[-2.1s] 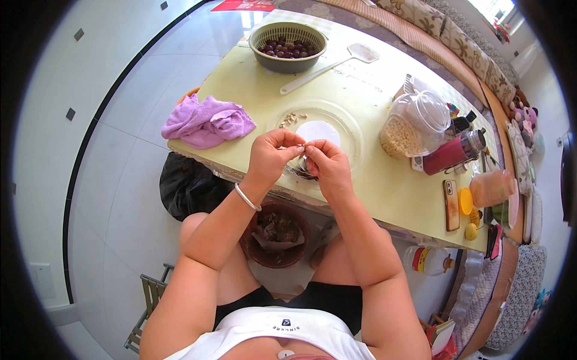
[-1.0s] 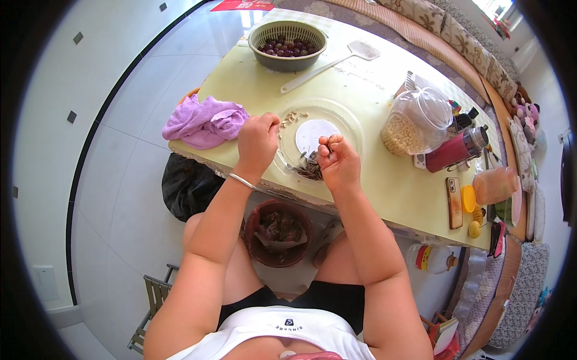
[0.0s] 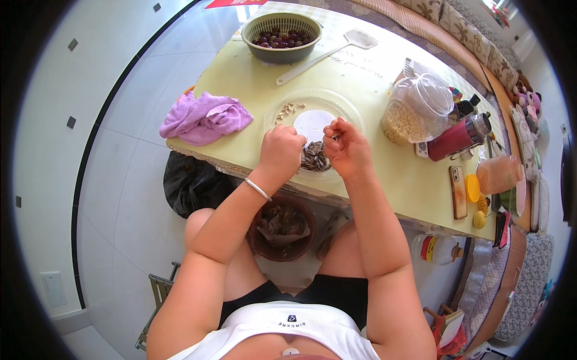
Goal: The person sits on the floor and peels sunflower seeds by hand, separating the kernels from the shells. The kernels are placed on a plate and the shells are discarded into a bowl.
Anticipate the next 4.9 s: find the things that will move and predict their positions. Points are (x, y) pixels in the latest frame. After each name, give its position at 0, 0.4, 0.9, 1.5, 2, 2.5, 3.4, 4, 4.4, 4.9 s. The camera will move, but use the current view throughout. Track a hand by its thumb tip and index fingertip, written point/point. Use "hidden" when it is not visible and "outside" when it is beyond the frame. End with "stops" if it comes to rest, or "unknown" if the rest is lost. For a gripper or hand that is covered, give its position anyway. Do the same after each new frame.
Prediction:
striped sunflower seed: hidden (299, 128) (300, 137) (306, 140) (308, 143) (307, 140) hidden hidden hidden hidden
handful of empty sunflower shells: (335, 135) hidden hidden hidden hidden hidden (320, 144) (335, 136) (336, 138) hidden
left hand: (300, 148)/(304, 143) (297, 130)/(299, 126) (297, 139)/(299, 133) (304, 144)/(305, 136) (303, 148)/(306, 138) (303, 142)/(303, 137) (281, 121)/(284, 116) (300, 158)/(300, 153) (300, 153)/(302, 147) (298, 134)/(302, 127)
right hand: (342, 119)/(337, 128) (313, 136)/(310, 136) (305, 136)/(305, 139) (309, 139)/(309, 143) (309, 143)/(310, 146) (311, 141)/(315, 144) (323, 134)/(320, 134) (342, 116)/(338, 126) (338, 120)/(335, 128) (307, 136)/(307, 135)

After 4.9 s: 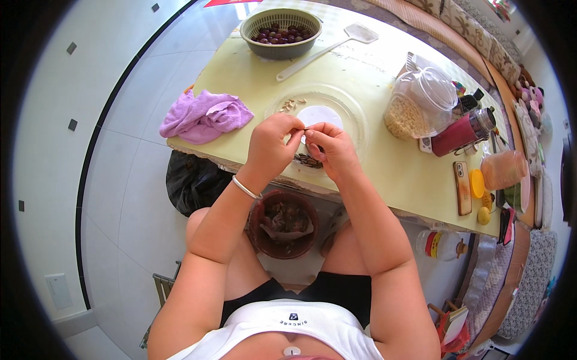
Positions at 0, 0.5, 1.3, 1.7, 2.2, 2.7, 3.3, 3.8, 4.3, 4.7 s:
handful of empty sunflower shells: hidden hidden hidden hidden (326, 138) (345, 131) hidden hidden hidden hidden
left hand: (299, 130)/(303, 123) (304, 141)/(307, 134) (303, 134)/(304, 127) (302, 132)/(304, 129) (288, 122)/(287, 114) (304, 147)/(308, 141) (302, 132)/(306, 126) (305, 139)/(305, 136) (305, 140)/(307, 132) (304, 134)/(299, 128)
right hand: (309, 132)/(309, 132) (308, 135)/(309, 138) (310, 134)/(313, 134) (313, 133)/(314, 133) (330, 127)/(323, 127) (350, 111)/(343, 119) (310, 130)/(310, 132) (309, 135)/(308, 136) (310, 133)/(312, 134) (313, 132)/(314, 132)

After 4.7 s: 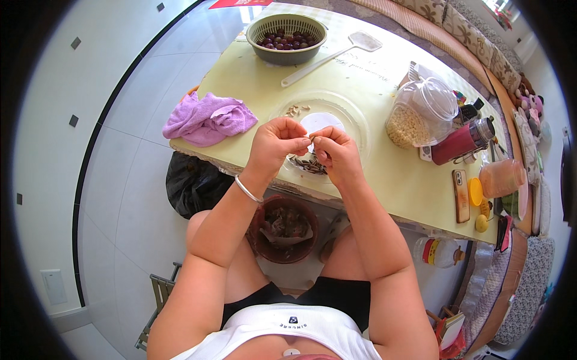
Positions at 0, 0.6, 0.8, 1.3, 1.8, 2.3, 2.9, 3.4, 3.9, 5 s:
left hand: (307, 140)/(303, 134) (307, 142)/(301, 139) (308, 141)/(308, 137) (306, 138)/(307, 134) (284, 126)/(285, 123) (294, 149)/(293, 144) (305, 154)/(300, 151) (304, 144)/(302, 143) (290, 153)/(290, 152) (295, 149)/(294, 150)
right hand: (316, 139)/(317, 138) (316, 142)/(315, 141) (316, 141)/(315, 141) (311, 140)/(313, 139) (338, 130)/(333, 133) (334, 125)/(328, 131) (335, 126)/(332, 131) (332, 127)/(327, 133) (328, 128)/(318, 134) (330, 130)/(325, 131)

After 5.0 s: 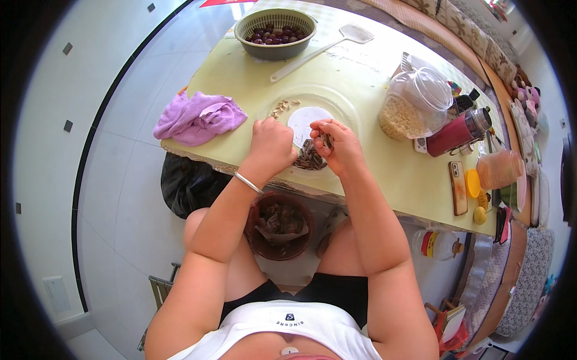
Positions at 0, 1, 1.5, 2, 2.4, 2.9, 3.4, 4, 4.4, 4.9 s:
left hand: (287, 144)/(285, 145) (288, 144)/(287, 140) (288, 153)/(287, 152) (299, 131)/(302, 128) (302, 136)/(305, 129) (300, 141)/(304, 134) (301, 136)/(305, 128) (296, 129)/(295, 126) (296, 131)/(296, 126) (287, 132)/(289, 127)
right hand: (321, 123)/(316, 125) (269, 222)/(271, 221) (284, 188)/(282, 192) (307, 136)/(304, 137) (307, 132)/(307, 133) (304, 136)/(307, 140) (308, 134)/(311, 135) (305, 132)/(302, 131) (304, 136)/(303, 137) (303, 138)/(302, 138)

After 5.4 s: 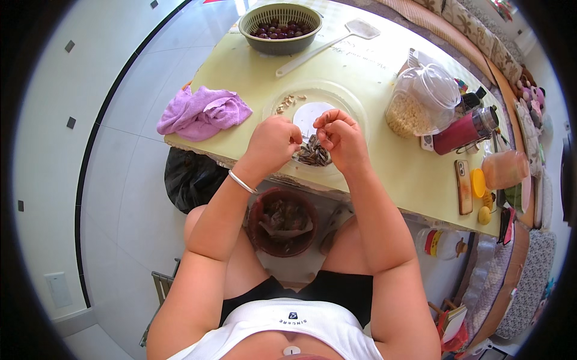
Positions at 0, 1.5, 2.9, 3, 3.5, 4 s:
left hand: (297, 147)/(296, 142) (295, 150)/(293, 147) (283, 122)/(282, 119) (279, 120)/(282, 113) (304, 152)/(308, 147) (300, 130)/(303, 122)
right hand: (327, 125)/(325, 120) (326, 116)/(324, 120) (327, 116)/(325, 121) (326, 117)/(323, 121) (326, 117)/(322, 120) (307, 127)/(307, 129)

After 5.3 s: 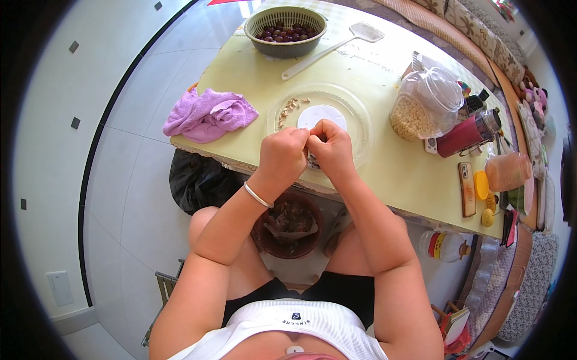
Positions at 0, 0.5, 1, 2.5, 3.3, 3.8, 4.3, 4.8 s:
striped sunflower seed: (309, 132) (273, 321) hidden (313, 132) (311, 138) (311, 133) (304, 133) hidden
handful of empty sunflower shells: hidden (338, 147) (331, 145) hidden hidden hidden hidden (344, 123)
left hand: (302, 141)/(308, 131) (268, 312)/(281, 307) (243, 335)/(261, 332) (309, 137)/(314, 126) (308, 141)/(309, 134) (306, 135)/(308, 131) (305, 130)/(303, 132) (277, 112)/(276, 111)
right hand: (308, 134)/(310, 138) (331, 127)/(326, 133) (324, 128)/(320, 134) (316, 132)/(314, 131) (314, 136)/(316, 138) (314, 133)/(314, 137) (308, 137)/(307, 137) (351, 118)/(346, 116)

